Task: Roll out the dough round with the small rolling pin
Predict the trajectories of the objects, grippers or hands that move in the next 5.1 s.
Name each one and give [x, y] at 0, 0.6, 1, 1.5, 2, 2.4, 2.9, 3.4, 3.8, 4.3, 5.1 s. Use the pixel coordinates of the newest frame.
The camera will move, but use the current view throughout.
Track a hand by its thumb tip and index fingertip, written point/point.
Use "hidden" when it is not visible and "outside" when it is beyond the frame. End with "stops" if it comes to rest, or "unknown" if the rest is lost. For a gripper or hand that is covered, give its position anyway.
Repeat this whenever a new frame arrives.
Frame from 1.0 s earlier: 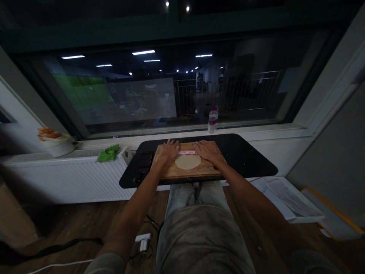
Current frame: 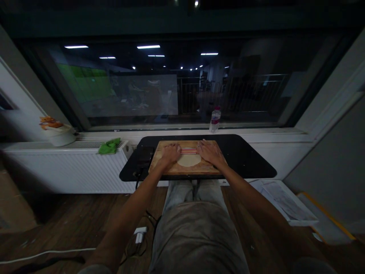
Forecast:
small rolling pin with red and white label: [189, 151] [190, 157] [189, 159] [189, 151] [189, 153] [190, 159] [189, 163] [190, 165] [189, 163] [188, 152] [188, 147]
left hand: [178, 147]/[177, 146] [178, 159]/[179, 153] [177, 163]/[179, 155] [179, 147]/[179, 145] [179, 150]/[179, 150] [177, 160]/[179, 154] [176, 167]/[179, 160] [176, 171]/[179, 163] [176, 167]/[180, 159] [179, 147]/[178, 142] [180, 138]/[179, 135]
right hand: [198, 146]/[196, 142] [201, 158]/[199, 152] [202, 161]/[199, 153] [198, 146]/[198, 143] [198, 150]/[198, 147] [201, 160]/[199, 151] [205, 169]/[199, 159] [205, 169]/[199, 161] [202, 166]/[199, 159] [198, 146]/[198, 145] [195, 135]/[197, 137]

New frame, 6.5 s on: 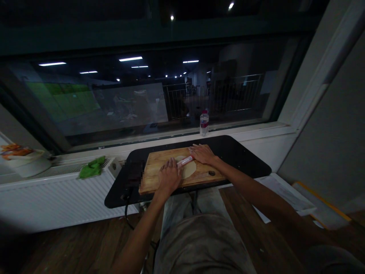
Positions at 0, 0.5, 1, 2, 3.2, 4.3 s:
small rolling pin with red and white label: [185, 161] [188, 163] [189, 165] [187, 162] [185, 151] [176, 158]
flat dough round: [185, 167] [185, 167] [185, 167] [185, 168] [178, 164] [178, 166]
left hand: [178, 164]/[174, 159] [178, 164]/[178, 163] [178, 160]/[179, 163] [181, 167]/[180, 156] [176, 165]/[177, 161] [168, 160]/[168, 158]
right hand: [190, 151]/[187, 150] [196, 156]/[195, 151] [202, 166]/[201, 158] [201, 162]/[195, 157] [198, 154]/[194, 149] [180, 153]/[177, 147]

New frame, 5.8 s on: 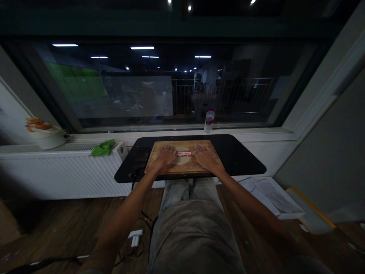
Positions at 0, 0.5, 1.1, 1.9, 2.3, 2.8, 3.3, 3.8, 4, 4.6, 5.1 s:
small rolling pin with red and white label: [185, 153] [186, 156] [187, 153] [188, 150] [186, 149] [178, 156] [181, 155] [183, 153] [184, 153] [180, 156] [182, 152]
left hand: [173, 157]/[176, 153] [175, 150]/[176, 145] [181, 142]/[179, 137] [181, 138]/[179, 135] [178, 138]/[177, 141] [171, 143]/[173, 145] [175, 143]/[176, 140] [176, 140]/[176, 137] [177, 141]/[178, 139] [172, 146]/[173, 143] [167, 141]/[165, 136]
right hand: [194, 152]/[194, 146] [194, 160]/[193, 151] [195, 153]/[197, 148] [193, 152]/[192, 150] [193, 152]/[193, 152] [184, 159]/[185, 155] [189, 155]/[191, 150] [191, 153]/[192, 150] [192, 152]/[191, 151] [185, 159]/[185, 154] [188, 157]/[188, 153]

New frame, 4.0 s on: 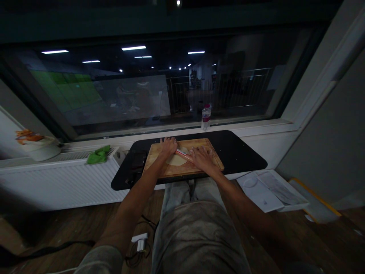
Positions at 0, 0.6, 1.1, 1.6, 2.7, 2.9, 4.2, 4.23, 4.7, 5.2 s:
small rolling pin with red and white label: [182, 154] [178, 157] [179, 152] [189, 138] [187, 139] [182, 142] [185, 152] [185, 152] [186, 155] [187, 158]
left hand: [174, 141]/[175, 140] [169, 147]/[170, 144] [164, 143]/[161, 137] [189, 156]/[178, 150] [177, 163]/[178, 153] [174, 160]/[175, 153] [173, 155]/[175, 153] stops
right hand: [190, 152]/[189, 151] [183, 160]/[184, 154] [186, 157]/[186, 153] [195, 144]/[195, 142] [192, 146]/[190, 141] [191, 147]/[189, 144] [194, 145]/[193, 144] [193, 146]/[193, 144] [198, 150]/[196, 145] [201, 154]/[199, 148]

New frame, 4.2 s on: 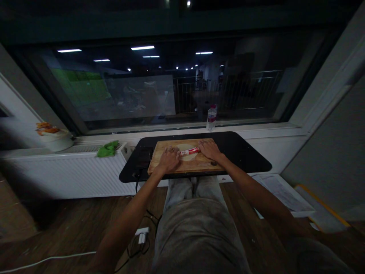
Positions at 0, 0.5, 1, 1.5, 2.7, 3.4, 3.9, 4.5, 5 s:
left hand: [178, 154]/[180, 152] [179, 156]/[181, 152] [179, 155]/[181, 152] [181, 154]/[181, 148] [178, 144]/[178, 147] [175, 150]/[178, 144] [176, 150]/[177, 144] [176, 153]/[177, 150] [176, 154]/[178, 149]
right hand: [198, 145]/[198, 144] [203, 149]/[201, 144] [205, 153]/[204, 148] [202, 145]/[200, 145] [189, 151]/[191, 148] unknown

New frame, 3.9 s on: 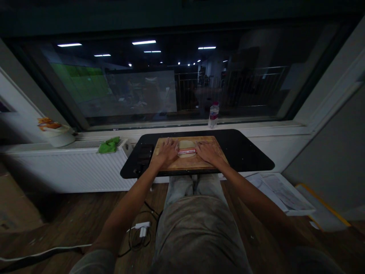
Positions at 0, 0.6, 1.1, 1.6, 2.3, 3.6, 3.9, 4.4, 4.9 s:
left hand: [177, 148]/[178, 142] [177, 151]/[178, 147] [177, 151]/[179, 146] [177, 144]/[177, 143] [178, 148]/[178, 144] [190, 159]/[187, 149] [188, 155]/[187, 148] [178, 140]/[176, 137] [176, 138]/[176, 138]
right hand: [196, 146]/[196, 145] [197, 150]/[197, 147] [197, 151]/[197, 147] [195, 142]/[196, 143] [193, 140]/[191, 139] [194, 141]/[193, 135] [196, 142]/[195, 136] [196, 139]/[197, 137] [192, 142]/[192, 134]

